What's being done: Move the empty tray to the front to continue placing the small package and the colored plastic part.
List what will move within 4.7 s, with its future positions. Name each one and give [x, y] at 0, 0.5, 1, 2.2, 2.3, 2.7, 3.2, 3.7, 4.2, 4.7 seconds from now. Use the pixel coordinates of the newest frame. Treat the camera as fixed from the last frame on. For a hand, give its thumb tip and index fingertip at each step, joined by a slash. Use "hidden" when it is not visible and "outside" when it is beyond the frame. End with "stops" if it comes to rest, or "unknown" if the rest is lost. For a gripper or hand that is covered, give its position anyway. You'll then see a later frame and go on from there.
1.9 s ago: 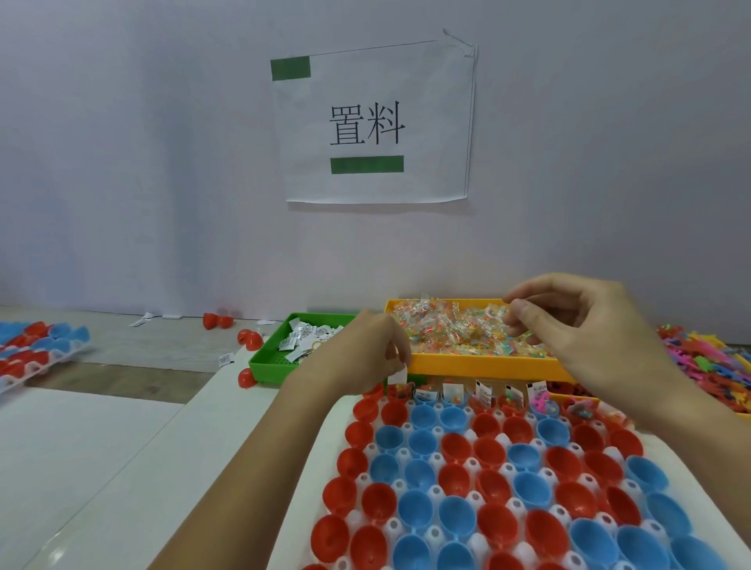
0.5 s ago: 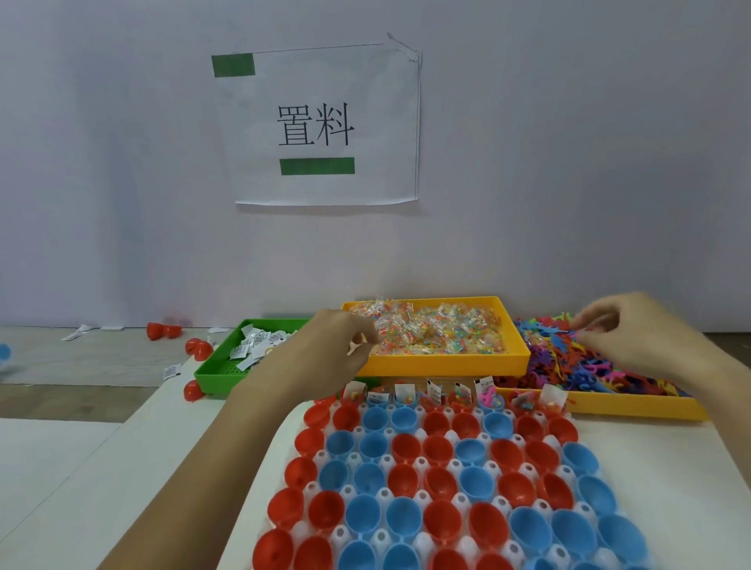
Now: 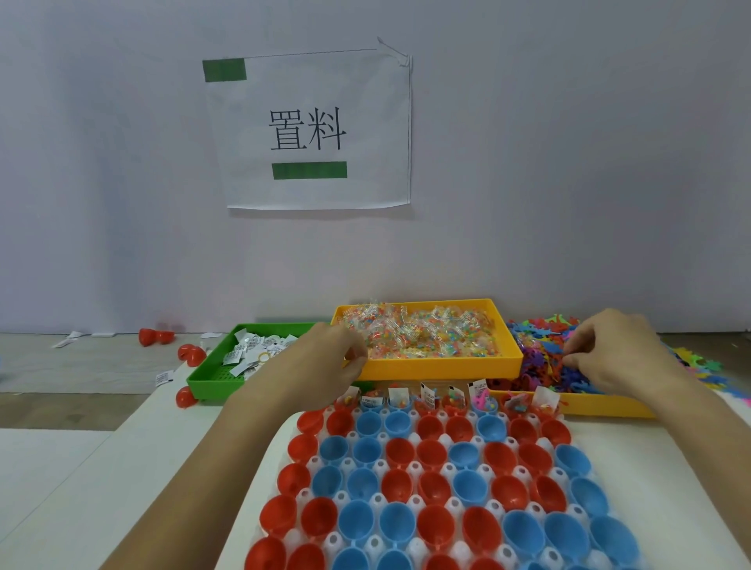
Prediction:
blue plastic toy figure: hidden [533, 319] [435, 324] [320, 397] [320, 397] [311, 397] stops
left hand: [364, 348]/[372, 351] [388, 338]/[394, 340] [430, 325]/[429, 319] [316, 394]/[316, 392] [318, 393]/[321, 391] [287, 376]/[298, 376] [258, 384]/[275, 398] [277, 374]/[271, 417] [280, 379]/[283, 414] [280, 385]/[284, 405]
right hand: [563, 361]/[564, 360] [536, 310]/[531, 308] [442, 320]/[433, 315] [603, 386]/[581, 382] [602, 390]/[581, 384] [610, 400]/[589, 391] [591, 392]/[566, 384] [371, 325]/[367, 319] [373, 337]/[373, 327] [359, 324]/[353, 314]

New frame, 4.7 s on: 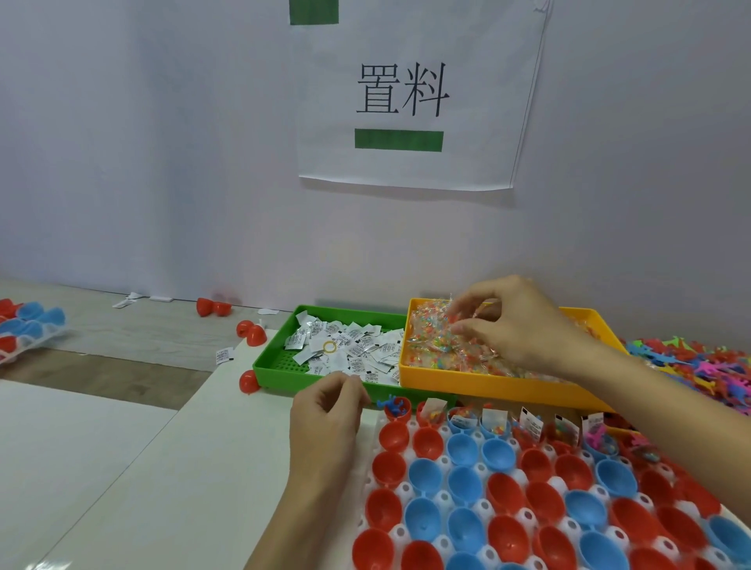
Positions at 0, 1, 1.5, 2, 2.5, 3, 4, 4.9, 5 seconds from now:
clear packet of colored beads: [458, 326] [386, 373] [394, 392] [401, 409] stops
small white sachet: hidden hidden hidden hidden hidden hidden [362, 320] [399, 373] [400, 376]
left hand: [357, 387]/[364, 413] [380, 380]/[382, 374] [340, 374]/[358, 377] [362, 385]/[380, 388] [365, 382]/[384, 387] [364, 382]/[386, 386] [361, 384]/[385, 392] [365, 403]/[394, 396] [366, 404]/[399, 397]
right hand: [448, 327]/[445, 316] [393, 361]/[378, 362] [406, 376]/[385, 393] [399, 384]/[378, 398] [373, 337]/[370, 339] [361, 366]/[354, 362] [377, 312]/[377, 323] [408, 358]/[408, 368] [408, 362]/[408, 372]

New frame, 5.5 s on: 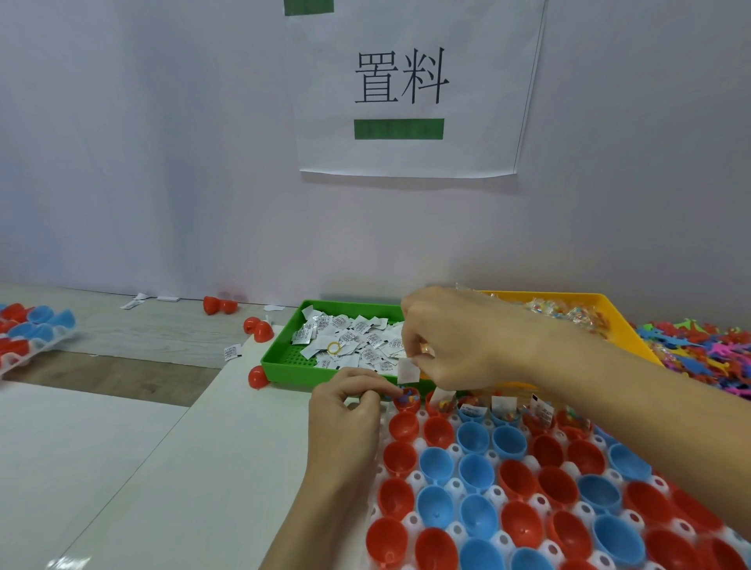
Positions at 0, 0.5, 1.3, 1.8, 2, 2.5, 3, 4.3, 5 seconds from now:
small white sachet: [408, 371] [406, 389] [403, 387] [400, 385] [402, 387] stops
blue plastic toy figure: hidden hidden hidden hidden hidden hidden hidden [738, 411] outside
left hand: [371, 402]/[406, 395] [367, 398]/[391, 388] [396, 388]/[404, 387] [392, 388]/[400, 386] [395, 390]/[401, 388] [390, 384]/[401, 375] [359, 390]/[387, 385] [359, 387]/[380, 387] [374, 392]/[395, 388]
right hand: [417, 353]/[419, 364] [423, 369]/[432, 379] [397, 375]/[400, 378] [398, 371]/[394, 378] [400, 371]/[387, 372] [727, 354]/[698, 335] outside outside outside

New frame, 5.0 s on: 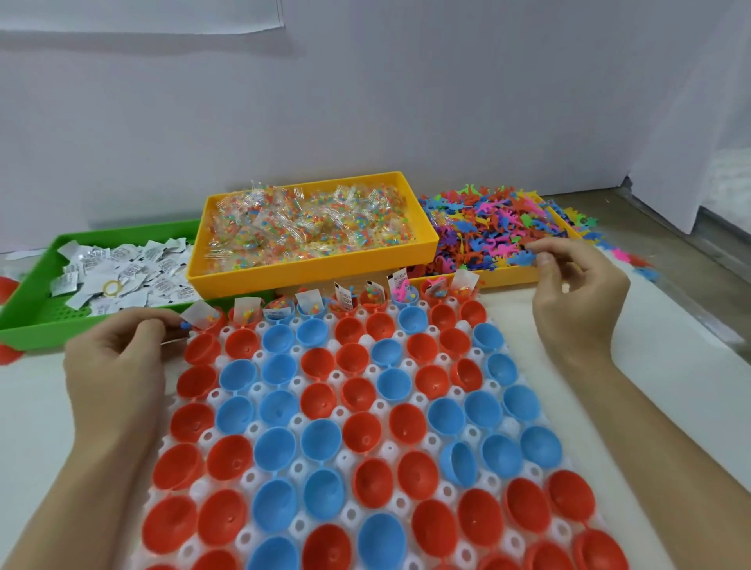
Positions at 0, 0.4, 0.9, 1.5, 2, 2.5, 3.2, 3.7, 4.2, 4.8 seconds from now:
blue plastic toy figure: [523, 259] [495, 315] [479, 331] stops
clear packet of colored beads: hidden hidden hidden hidden hidden [385, 233] [506, 267] [521, 287] [508, 288] [506, 286]
right hand: [545, 254]/[527, 245] [506, 299]/[490, 299] [486, 315]/[470, 319] [493, 307]/[471, 304] [439, 226]/[432, 221] [385, 226]/[381, 226] [518, 242]/[501, 235] [514, 293]/[515, 263] [502, 294]/[514, 269] [516, 287]/[500, 273]

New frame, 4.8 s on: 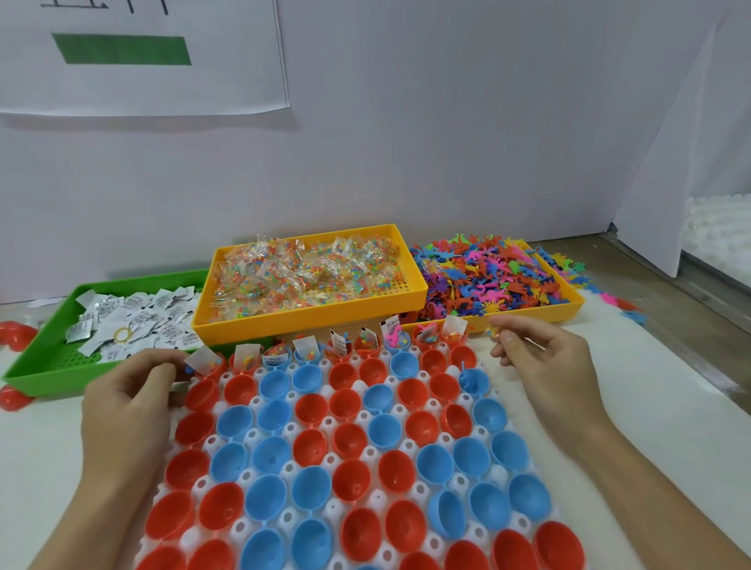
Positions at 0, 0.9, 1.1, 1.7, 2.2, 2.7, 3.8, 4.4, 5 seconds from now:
clear packet of colored beads: [494, 331] [485, 329] [469, 340] [421, 391] [457, 362] [474, 373] stops
left hand: [169, 369]/[198, 357] [153, 368]/[187, 354] [158, 305]/[193, 298] [416, 410]/[428, 388] [446, 367]/[465, 366] [464, 360]/[481, 359] [385, 294]/[391, 283] [173, 325]/[181, 321] [156, 306]/[162, 316]
right hand: [504, 332]/[488, 319] [487, 333]/[479, 322] [469, 349]/[462, 329] [423, 407]/[420, 377] [491, 339]/[480, 320] [514, 343]/[508, 331] [481, 381]/[472, 362] stops

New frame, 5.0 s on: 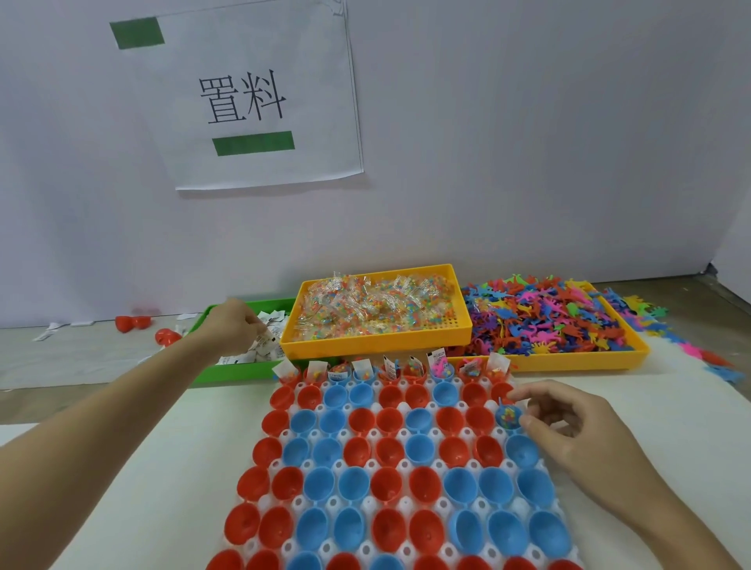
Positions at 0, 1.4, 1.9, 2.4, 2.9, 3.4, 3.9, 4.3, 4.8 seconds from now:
small white sachet: [263, 334] [527, 404] [518, 413] [516, 420] [515, 418] stops
dark purple plastic toy figure: hidden hidden hidden hidden hidden hidden hidden [519, 301] [476, 347]
left hand: [257, 325]/[261, 333] [522, 391]/[522, 393] [521, 400]/[522, 397] [532, 407]/[517, 396] [517, 407]/[514, 397] [534, 380]/[513, 363] [527, 346]/[522, 335] [515, 288]/[522, 296] [473, 331]/[478, 336]
right hand: [519, 419]/[505, 404] [531, 402]/[508, 387] [516, 412]/[513, 412] [520, 408]/[517, 414] [519, 407]/[516, 411] [525, 399]/[516, 395] stops

